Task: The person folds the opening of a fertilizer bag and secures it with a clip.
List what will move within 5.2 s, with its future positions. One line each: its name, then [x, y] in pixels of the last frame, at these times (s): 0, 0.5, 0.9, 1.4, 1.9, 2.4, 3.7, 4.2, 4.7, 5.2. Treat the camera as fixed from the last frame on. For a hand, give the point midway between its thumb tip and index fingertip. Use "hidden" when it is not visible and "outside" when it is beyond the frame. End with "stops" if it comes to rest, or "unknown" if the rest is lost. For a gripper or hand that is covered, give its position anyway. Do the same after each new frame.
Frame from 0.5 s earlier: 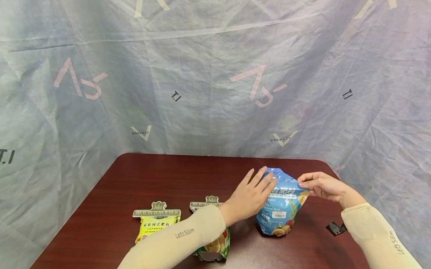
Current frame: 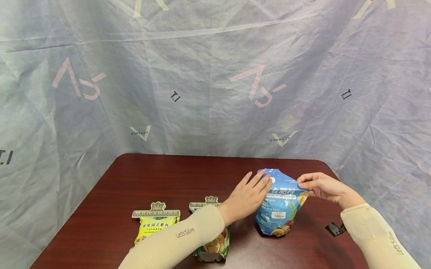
blue fertilizer bag: [278, 204] [279, 205] [279, 207] [278, 210] [278, 211] [278, 212] [277, 213] [276, 216] [273, 217] [271, 218]
left hand: [269, 187] [268, 188] [268, 190] [267, 192] [268, 192] [268, 193] [266, 195] [263, 200] [259, 201] [256, 202]
right hand: [301, 185] [300, 186] [302, 185] [306, 183] [305, 184] [304, 184] [297, 195] [300, 200] [298, 203] [296, 205]

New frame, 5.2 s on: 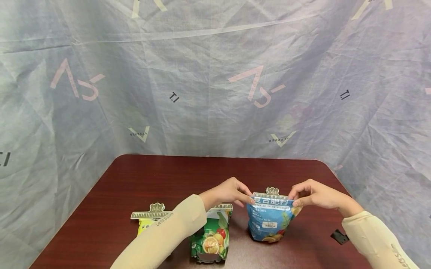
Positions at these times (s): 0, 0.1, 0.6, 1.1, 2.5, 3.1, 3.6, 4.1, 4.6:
right hand: [295, 205] [294, 205] [294, 205] [293, 205] [281, 180] [277, 185] [271, 190] [267, 194] [268, 195]

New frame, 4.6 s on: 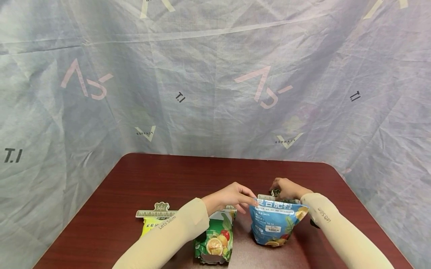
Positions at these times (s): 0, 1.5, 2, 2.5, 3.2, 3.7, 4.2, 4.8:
piano-key patterned clip: [278, 197] [280, 198] [285, 197] [291, 194] [292, 188] [292, 186] [291, 185] [288, 188]
right hand: [273, 197] [279, 198] [284, 194] [291, 189] [291, 184] [289, 182] [287, 181] [285, 185]

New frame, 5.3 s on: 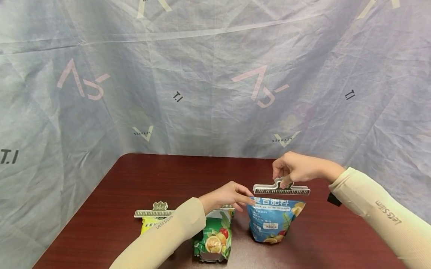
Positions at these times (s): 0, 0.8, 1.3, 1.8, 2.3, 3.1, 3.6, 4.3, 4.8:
piano-key patterned clip: [281, 188] [281, 195] [278, 196] [277, 199] stops
right hand: [279, 186] [275, 191] [273, 193] [271, 195] [271, 196] [269, 196] [270, 197] [270, 196] [271, 192]

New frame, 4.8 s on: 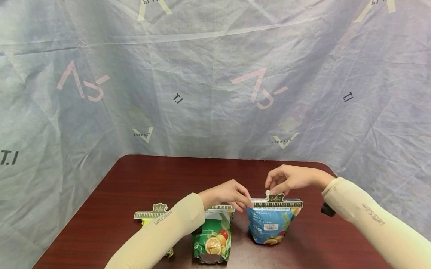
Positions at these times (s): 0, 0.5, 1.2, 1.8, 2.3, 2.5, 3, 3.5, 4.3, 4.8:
blue fertilizer bag: [271, 222] [271, 222] [270, 222] [270, 222] [270, 221] [271, 221] [271, 222] [270, 225] [268, 229] [268, 232]
right hand: [270, 193] [283, 190] [293, 196] [292, 205] [291, 205] [291, 205] [291, 204] [289, 203] [286, 204] [285, 206]

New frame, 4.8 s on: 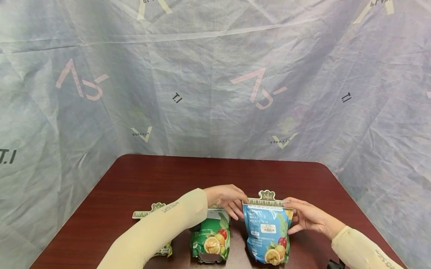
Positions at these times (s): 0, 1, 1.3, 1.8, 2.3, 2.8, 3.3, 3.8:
blue fertilizer bag: [267, 232] [264, 235] [264, 236] stops
piano-key patterned clip: [267, 200] [262, 206] [261, 208] [259, 209] stops
left hand: [251, 204] [246, 209] [244, 210] [242, 211] [244, 210] [245, 210] [243, 210] [241, 205]
right hand: [284, 206] [278, 213] [277, 214] [274, 217] [276, 217] [278, 214] [281, 214] [283, 214]

